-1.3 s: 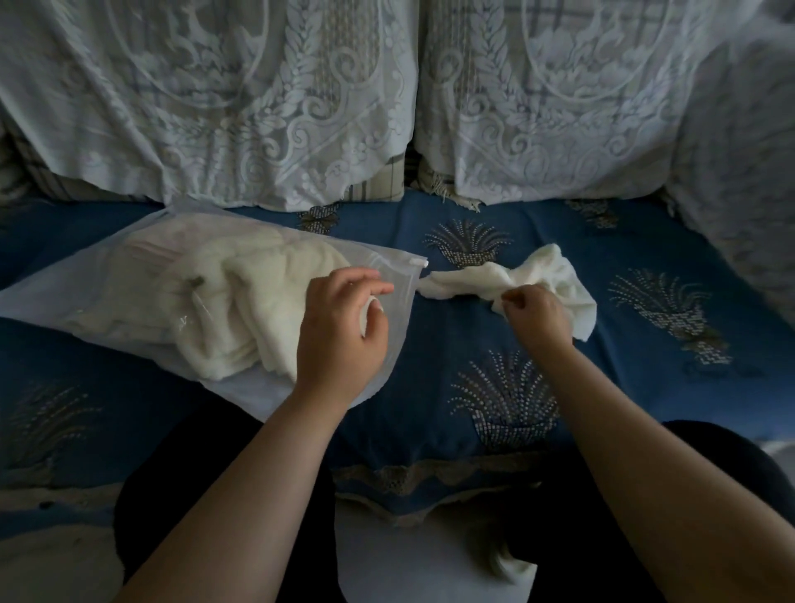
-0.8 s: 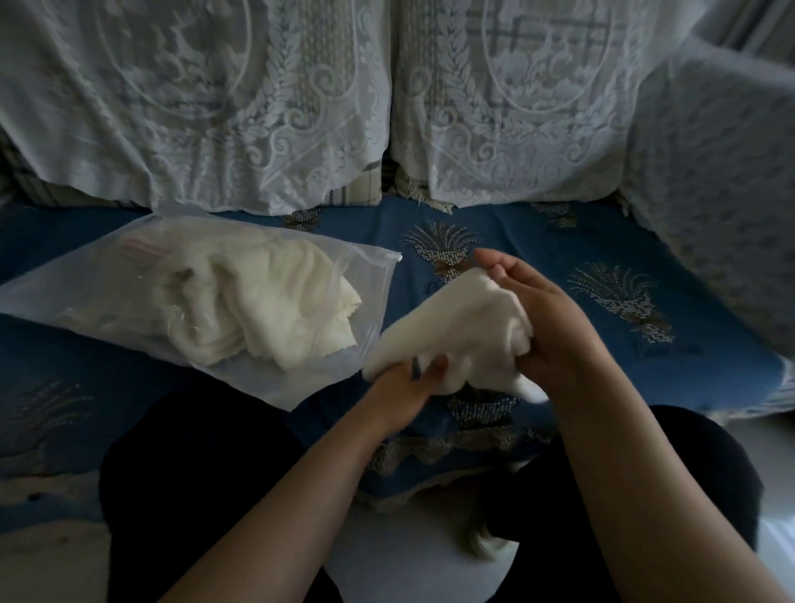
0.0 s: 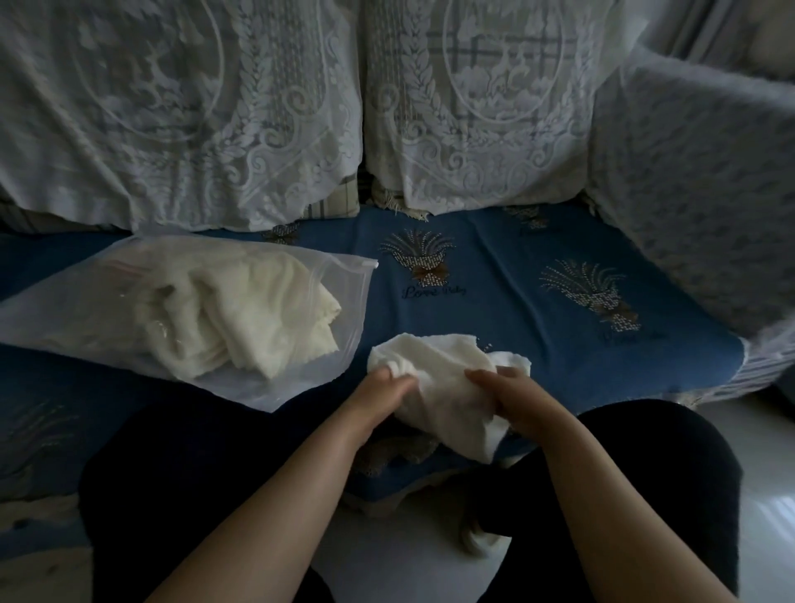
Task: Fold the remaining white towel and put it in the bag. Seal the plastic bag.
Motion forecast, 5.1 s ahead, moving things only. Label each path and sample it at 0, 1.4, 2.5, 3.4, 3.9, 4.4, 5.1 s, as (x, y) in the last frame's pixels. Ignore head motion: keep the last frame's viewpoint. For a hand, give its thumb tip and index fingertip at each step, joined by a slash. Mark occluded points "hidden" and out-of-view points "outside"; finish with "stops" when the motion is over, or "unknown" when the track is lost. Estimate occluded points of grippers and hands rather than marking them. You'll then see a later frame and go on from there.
small white towel: (447, 388) (467, 275) (463, 342) (323, 303) (304, 313) (258, 300) (296, 310)
clear plastic zip bag of towels: (211, 311) (211, 311) (211, 311) (179, 308) (186, 307) (187, 300) (209, 316)
left hand: (419, 373)/(417, 366) (392, 184)/(393, 183) (408, 271)/(395, 262) (291, 330)/(294, 284) (264, 341)/(275, 293) (229, 348)/(249, 305) (346, 389)/(338, 353)
right hand: (463, 370)/(463, 378) (570, 220)/(548, 212) (474, 383)/(473, 331) (282, 315)/(284, 295) (286, 353)/(288, 326) (261, 336)/(258, 328) (369, 295)/(371, 303)

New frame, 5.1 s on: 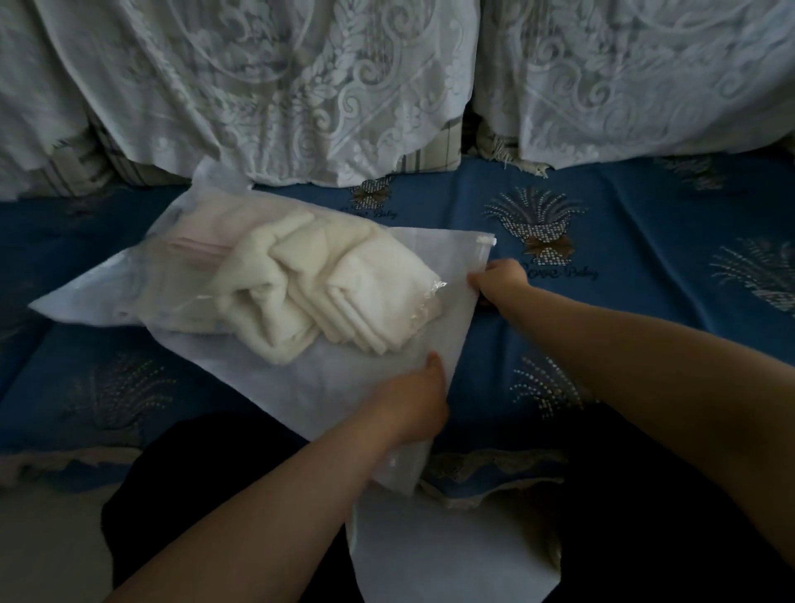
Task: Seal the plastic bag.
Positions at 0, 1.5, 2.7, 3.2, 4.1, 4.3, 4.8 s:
small white towel: (388, 288) (430, 288) (437, 291) (440, 275) hidden hidden hidden
clear plastic zip bag of towels: (296, 292) (317, 261) (307, 265) (304, 261) (312, 271) (317, 273) (320, 273)
left hand: (443, 391)/(433, 345) (477, 183)/(470, 187) (489, 190)/(474, 193) (482, 156)/(469, 155) (511, 239)/(499, 237) (510, 232)/(498, 229) (502, 239)/(504, 245)
right hand: (474, 276)/(475, 284) (464, 194)/(473, 202) (475, 211)/(486, 225) (479, 238)/(489, 248) (485, 267)/(492, 272) (484, 278)/(491, 286) (491, 294)/(493, 308)

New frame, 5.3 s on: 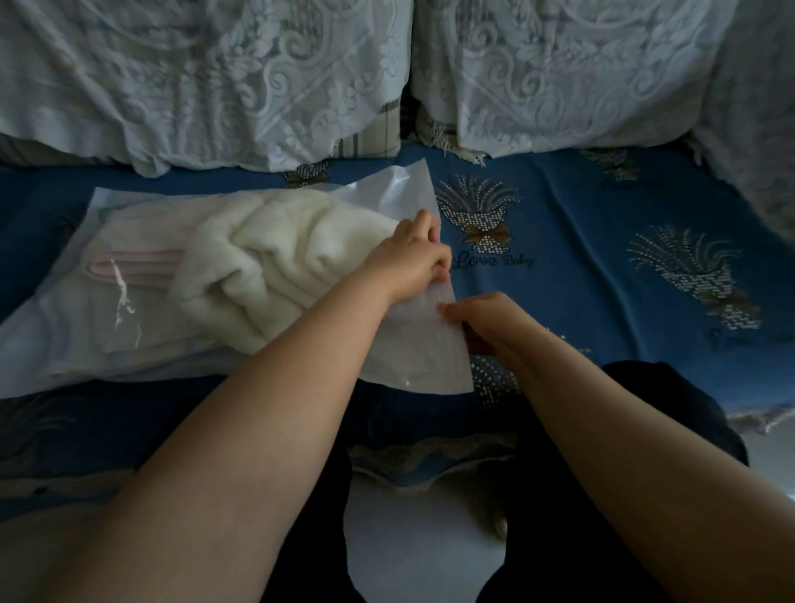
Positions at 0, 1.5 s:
right hand: (434, 309)/(441, 321) (437, 380)/(437, 395)

